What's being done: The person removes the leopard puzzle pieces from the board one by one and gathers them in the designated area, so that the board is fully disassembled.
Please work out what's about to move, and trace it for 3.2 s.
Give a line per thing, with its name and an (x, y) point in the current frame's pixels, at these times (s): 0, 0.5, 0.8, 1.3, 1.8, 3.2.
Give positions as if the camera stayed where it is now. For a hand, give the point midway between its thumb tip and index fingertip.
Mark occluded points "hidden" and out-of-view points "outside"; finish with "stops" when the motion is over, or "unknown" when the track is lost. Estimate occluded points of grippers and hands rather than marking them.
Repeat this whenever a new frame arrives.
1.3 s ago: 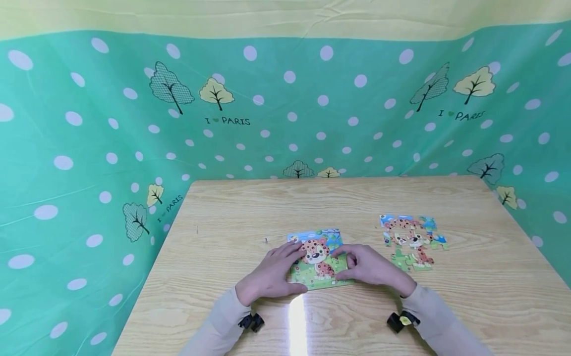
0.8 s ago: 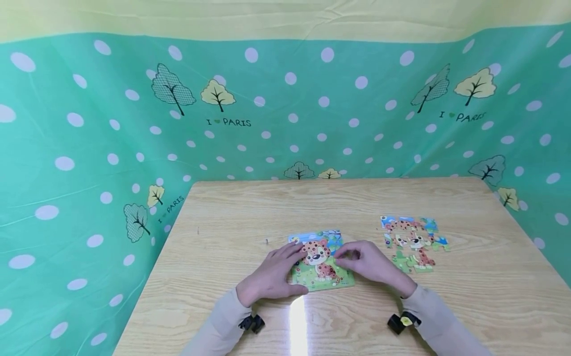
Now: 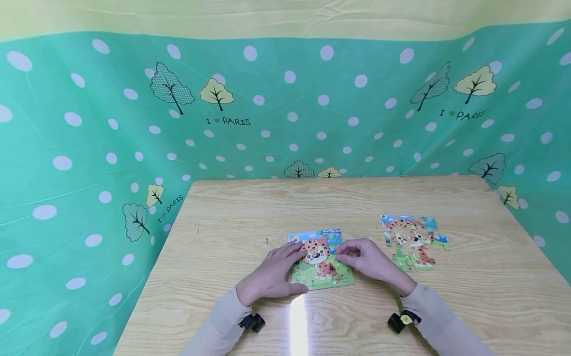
green leopard puzzle piece: (340, 265) (344, 265) (353, 262) (370, 258) (390, 256) (446, 262)
right hand: (334, 260) (341, 254) (349, 251) (367, 245) (385, 242) (445, 246)

